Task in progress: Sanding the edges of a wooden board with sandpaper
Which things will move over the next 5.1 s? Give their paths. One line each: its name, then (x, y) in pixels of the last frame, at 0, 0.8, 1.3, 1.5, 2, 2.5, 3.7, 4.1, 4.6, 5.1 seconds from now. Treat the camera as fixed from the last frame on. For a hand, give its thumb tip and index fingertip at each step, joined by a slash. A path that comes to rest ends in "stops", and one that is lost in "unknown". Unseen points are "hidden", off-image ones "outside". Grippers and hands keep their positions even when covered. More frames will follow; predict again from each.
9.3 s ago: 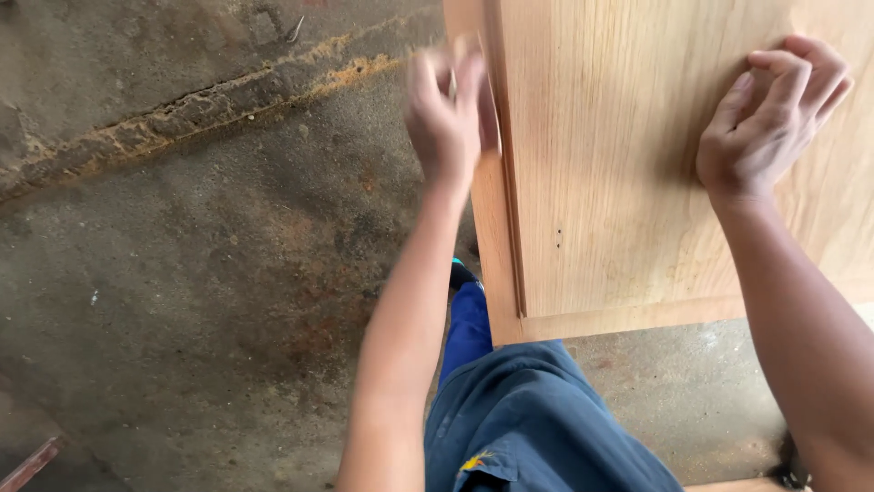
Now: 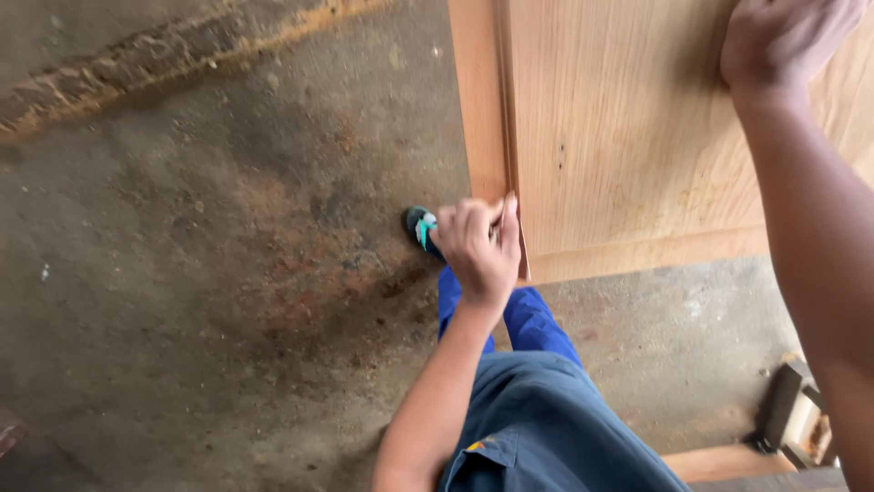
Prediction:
folded reddish-brown sandpaper: (519, 238) (530, 168) (519, 96) (516, 14) (521, 105) (522, 131) (542, 85) (539, 79) (497, 15) outside
left hand: (513, 201)/(500, 221) (524, 117)/(506, 130) (514, 37)/(489, 70) outside (511, 45)/(486, 72) (519, 97)/(506, 114) (523, 103)/(521, 71) (525, 97)/(525, 62) (495, 12)/(500, 22) outside
right hand: (786, 11)/(797, 3) outside outside outside outside outside outside outside outside outside

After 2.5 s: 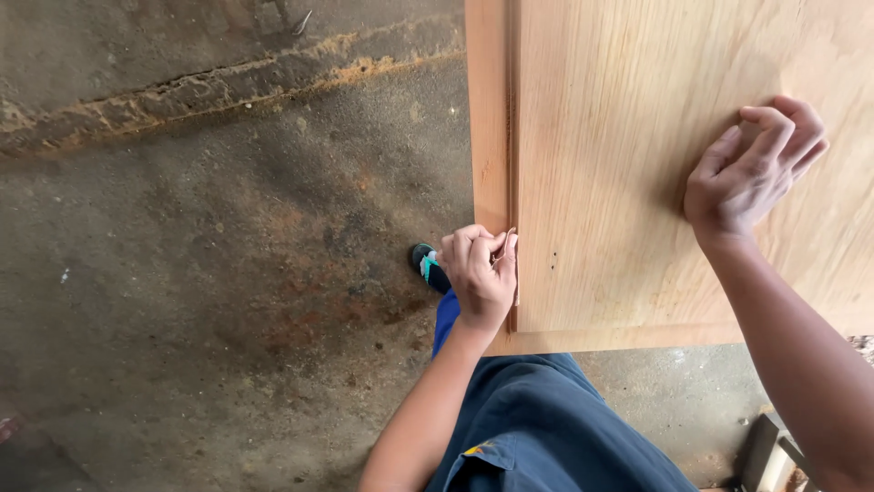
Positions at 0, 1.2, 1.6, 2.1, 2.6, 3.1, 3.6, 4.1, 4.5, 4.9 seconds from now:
folded reddish-brown sandpaper: (513, 260) (531, 225) (529, 219) (500, 178) (506, 117) outside outside (511, 65) (516, 101) (518, 71)
left hand: (513, 236)/(502, 244) (516, 234)/(515, 214) (518, 229)/(519, 206) (498, 178)/(502, 181) (505, 119)/(500, 110) outside outside (506, 12)/(485, 31) (516, 61)/(492, 75) (516, 27)/(484, 27)
right hand: (735, 146)/(745, 120) (728, 138)/(742, 114) (724, 133)/(740, 107) (721, 128)/(732, 100) outside outside outside outside outside outside

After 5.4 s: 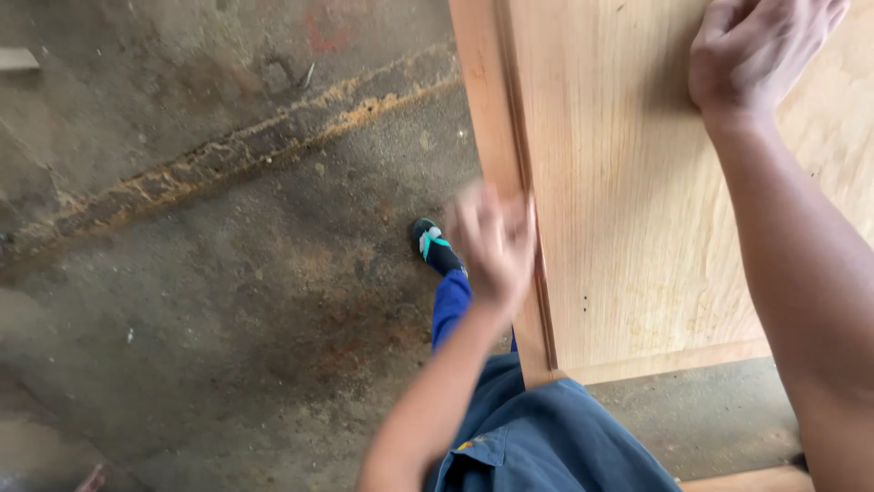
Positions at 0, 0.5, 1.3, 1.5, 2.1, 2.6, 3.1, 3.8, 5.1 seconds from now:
folded reddish-brown sandpaper: (533, 232) (528, 211) outside outside outside outside outside (524, 183) (501, 116)
left hand: (528, 202)/(500, 203) (520, 187)/(497, 194) outside outside outside outside outside (518, 132)/(504, 146) (489, 69)/(464, 92)
right hand: (742, 9)/(754, 4) (736, 38)/(742, 38) outside outside outside outside outside outside outside

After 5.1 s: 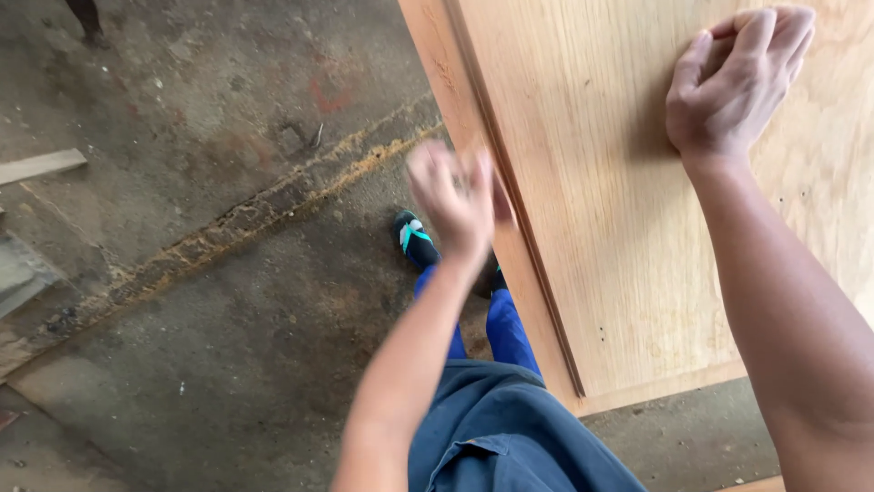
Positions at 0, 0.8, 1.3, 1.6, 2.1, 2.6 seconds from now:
folded reddish-brown sandpaper: (496, 191) (507, 240) (519, 254) (557, 374) (558, 358) (557, 368)
left hand: (480, 155)/(461, 175) (480, 196)/(459, 197) (516, 246)/(496, 252) (548, 334)/(531, 350) (553, 337)/(535, 347) (557, 357)/(541, 365)
right hand: (708, 43)/(724, 44) (710, 47)/(727, 50) (705, 88)/(714, 109) (688, 276)/(695, 258) (717, 304)/(730, 289) (710, 306)/(730, 291)

